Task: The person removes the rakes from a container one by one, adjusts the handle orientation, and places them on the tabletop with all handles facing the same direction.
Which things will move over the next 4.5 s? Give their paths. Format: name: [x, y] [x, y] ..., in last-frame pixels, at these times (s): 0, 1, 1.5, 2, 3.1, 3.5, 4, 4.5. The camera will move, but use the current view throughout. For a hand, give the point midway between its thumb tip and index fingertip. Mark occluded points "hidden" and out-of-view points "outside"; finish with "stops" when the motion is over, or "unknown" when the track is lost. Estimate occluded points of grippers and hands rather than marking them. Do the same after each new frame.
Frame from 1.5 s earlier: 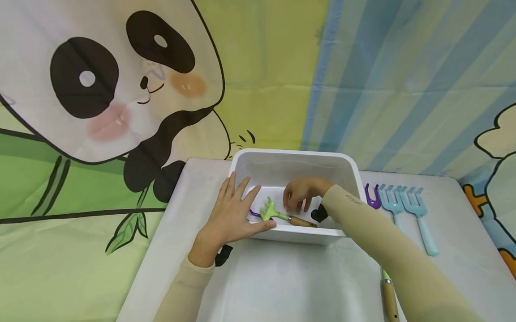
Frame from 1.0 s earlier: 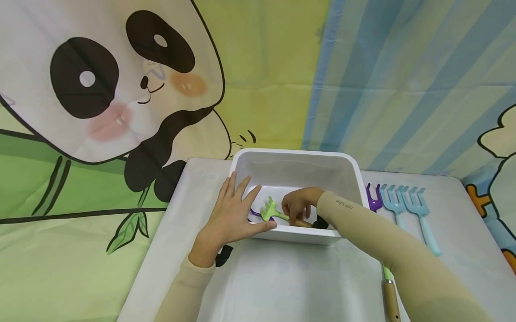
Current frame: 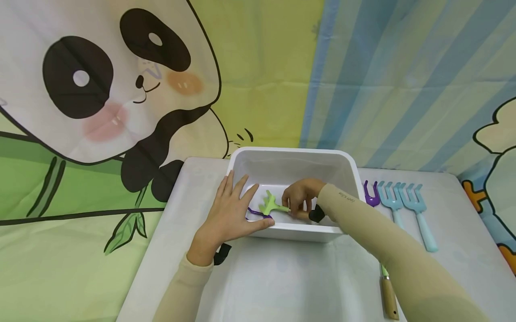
green rake with wooden handle: [289, 210] [314, 185] [332, 182] [366, 189] [421, 259] [428, 284] stops
right hand: [289, 215] [312, 188] [331, 186] [363, 192] [417, 261] [422, 285] stops

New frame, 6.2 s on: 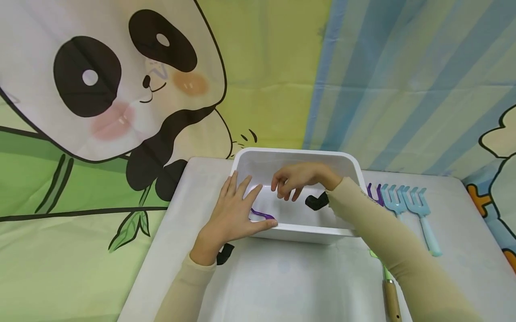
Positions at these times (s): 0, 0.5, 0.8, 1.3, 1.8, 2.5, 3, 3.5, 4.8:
purple rake with pink handle: [269, 216] [269, 216] [269, 216] [276, 219] [278, 219] [286, 215] [301, 196] [323, 186] hidden
right hand: [274, 195] [273, 213] [276, 225] [282, 229] [284, 232] [285, 219] [299, 199] [322, 189] unknown

